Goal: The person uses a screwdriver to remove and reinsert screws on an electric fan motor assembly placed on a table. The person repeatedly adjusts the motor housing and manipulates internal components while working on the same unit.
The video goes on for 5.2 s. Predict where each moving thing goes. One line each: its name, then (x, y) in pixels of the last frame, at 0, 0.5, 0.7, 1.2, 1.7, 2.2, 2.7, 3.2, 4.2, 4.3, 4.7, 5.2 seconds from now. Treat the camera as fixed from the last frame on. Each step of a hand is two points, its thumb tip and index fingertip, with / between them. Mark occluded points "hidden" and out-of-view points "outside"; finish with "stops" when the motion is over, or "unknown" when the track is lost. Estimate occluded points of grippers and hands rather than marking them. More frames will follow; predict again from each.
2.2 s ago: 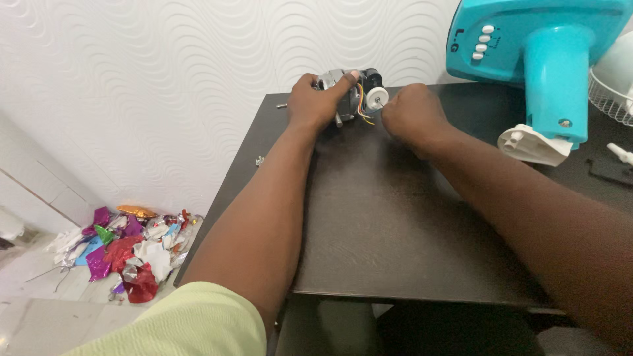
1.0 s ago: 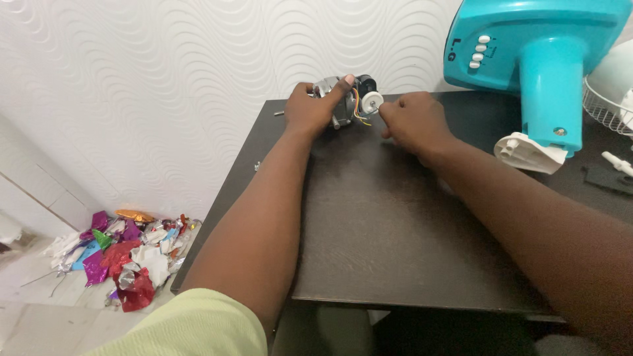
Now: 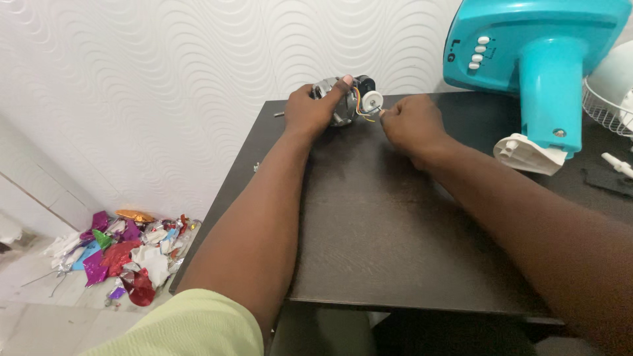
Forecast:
metal fan motor with wires: (342, 100) (342, 101) (341, 100) (341, 98) (342, 97) (343, 96) (342, 98) (351, 101) stops
yellow-handled screwdriver: (382, 110) (377, 107) (382, 107) (384, 105) (386, 107) (387, 108) (386, 110) (395, 101) stops
white plastic disc: (372, 102) (372, 102) (372, 102) (372, 102) (372, 102) (372, 102) (372, 102) (381, 104) stops
left hand: (349, 80)/(330, 98) (347, 82)/(330, 99) (348, 80)/(327, 99) (349, 77)/(328, 96) (350, 77)/(327, 96) (350, 77)/(328, 96) (350, 78)/(328, 97) (358, 83)/(334, 97) (363, 85)/(344, 101) (362, 85)/(344, 101) (362, 86)/(342, 100) (364, 84)/(339, 98)
right hand: (383, 117)/(390, 130) (387, 118)/(388, 117) (388, 115)/(390, 113) (384, 108)/(389, 104) (388, 118)/(389, 102) (388, 120)/(391, 98) (389, 120)/(387, 104) (381, 110)/(393, 114) stops

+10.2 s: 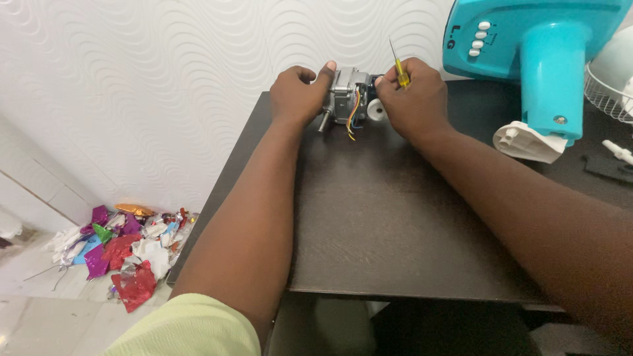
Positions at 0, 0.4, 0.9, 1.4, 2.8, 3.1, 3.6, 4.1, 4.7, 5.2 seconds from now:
yellow-handled screwdriver: (400, 69) (399, 68) (389, 74) (388, 73) (388, 83) stops
white plastic disc: (376, 110) (370, 114) stops
left hand: (334, 63)/(312, 80) (334, 69)/(327, 78) (325, 71)/(326, 70) (361, 77)/(358, 75) (304, 114)/(291, 117) (251, 137)/(241, 144) (243, 154)/(242, 156) (250, 145)/(251, 140) (266, 150)/(259, 147) (238, 144)/(238, 139)
right hand: (379, 81)/(390, 84) (375, 80)/(386, 81) (365, 88)/(376, 85) (364, 88)/(376, 83) (360, 100)/(382, 97) stops

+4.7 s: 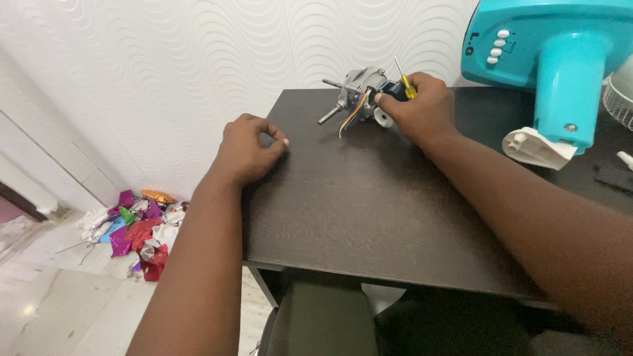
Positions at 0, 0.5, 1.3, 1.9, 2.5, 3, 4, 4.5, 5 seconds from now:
left hand: (284, 143)/(278, 140) (259, 136)/(260, 131) (263, 135)/(257, 132) (265, 147)/(270, 143) (264, 146)/(265, 142) (262, 147)/(265, 147) (257, 144)/(262, 143) (269, 117)/(272, 110) (388, 129)/(368, 125)

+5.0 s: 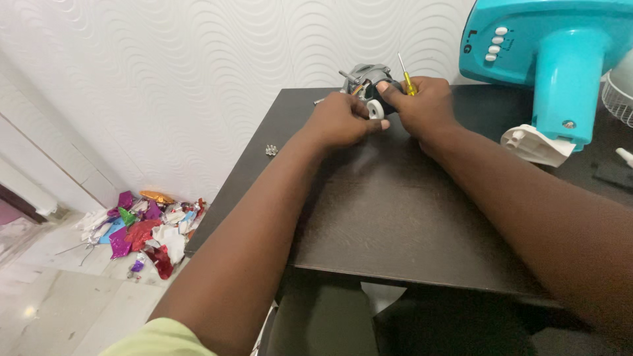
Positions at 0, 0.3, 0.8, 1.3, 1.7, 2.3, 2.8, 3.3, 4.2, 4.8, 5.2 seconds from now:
metal fan motor with wires: (370, 85) (372, 86) (372, 86) (371, 87) (369, 90) (370, 91) (369, 91) (368, 93) (389, 86) stops
yellow-handled screwdriver: (408, 80) (408, 81) (407, 82) (407, 82) (406, 81) (407, 82) (406, 83) (405, 88) (440, 86) (443, 135) (513, 165)
white plastic disc: (375, 110) (372, 109) (372, 110) (366, 112) (352, 130) hidden hidden (333, 132) (401, 138) (423, 151) (490, 169)
left hand: (385, 127)/(365, 124) (380, 126)/(363, 124) (375, 126)/(365, 120) (361, 122)/(356, 122) (343, 127)/(337, 126) (376, 144)/(362, 141) (348, 132)/(329, 124) (341, 134)/(321, 130) (401, 143)/(390, 129) (424, 155)/(421, 136) (484, 177)/(485, 152)
right hand: (381, 86)/(390, 102) (378, 88)/(392, 104) (377, 88)/(391, 104) (376, 89)/(391, 106) (377, 89)/(390, 104) (378, 91)/(392, 105) (377, 91)/(394, 110) (378, 94)/(395, 108) (426, 88)/(423, 109) (426, 155)/(429, 148) (485, 182)/(497, 171)

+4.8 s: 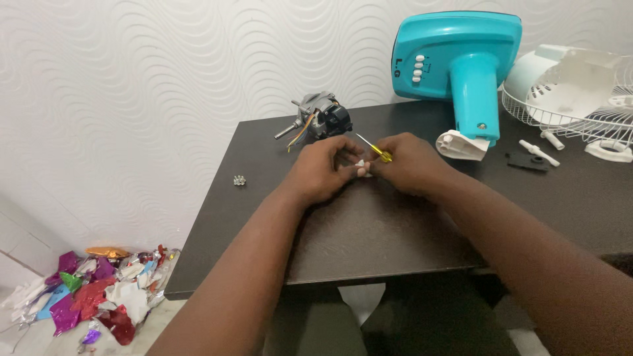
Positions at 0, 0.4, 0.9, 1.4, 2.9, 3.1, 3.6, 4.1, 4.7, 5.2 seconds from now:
metal fan motor with wires: (322, 115) (322, 115) (322, 115) (322, 115) (320, 121) (321, 119) (316, 116) (312, 118) (306, 118) (305, 117)
yellow-handled screwdriver: (379, 151) (437, 170) (534, 164) (553, 143) (368, 88) (362, 99) (346, 114) (344, 112) (335, 120) (332, 121)
white plastic disc: (363, 167) (418, 175) (495, 165) (521, 145) (518, 153) stops
left hand: (365, 170)/(360, 154) (416, 182)/(414, 162) (489, 182)/(481, 165) (480, 179)/(471, 168) (295, 98)/(291, 105) (294, 97)/(287, 100) (325, 134)/(291, 101) (319, 134)/(285, 113) (315, 133)/(279, 112) (314, 133)/(278, 111)
right hand: (367, 170)/(370, 164) (418, 187)/(427, 177) (510, 180)/(512, 177) (526, 159)/(541, 155) (358, 98)/(363, 95) (359, 107)/(360, 109) (340, 120)/(340, 111) (348, 121)/(353, 109) (342, 120)/(348, 123) (339, 118)/(344, 128)

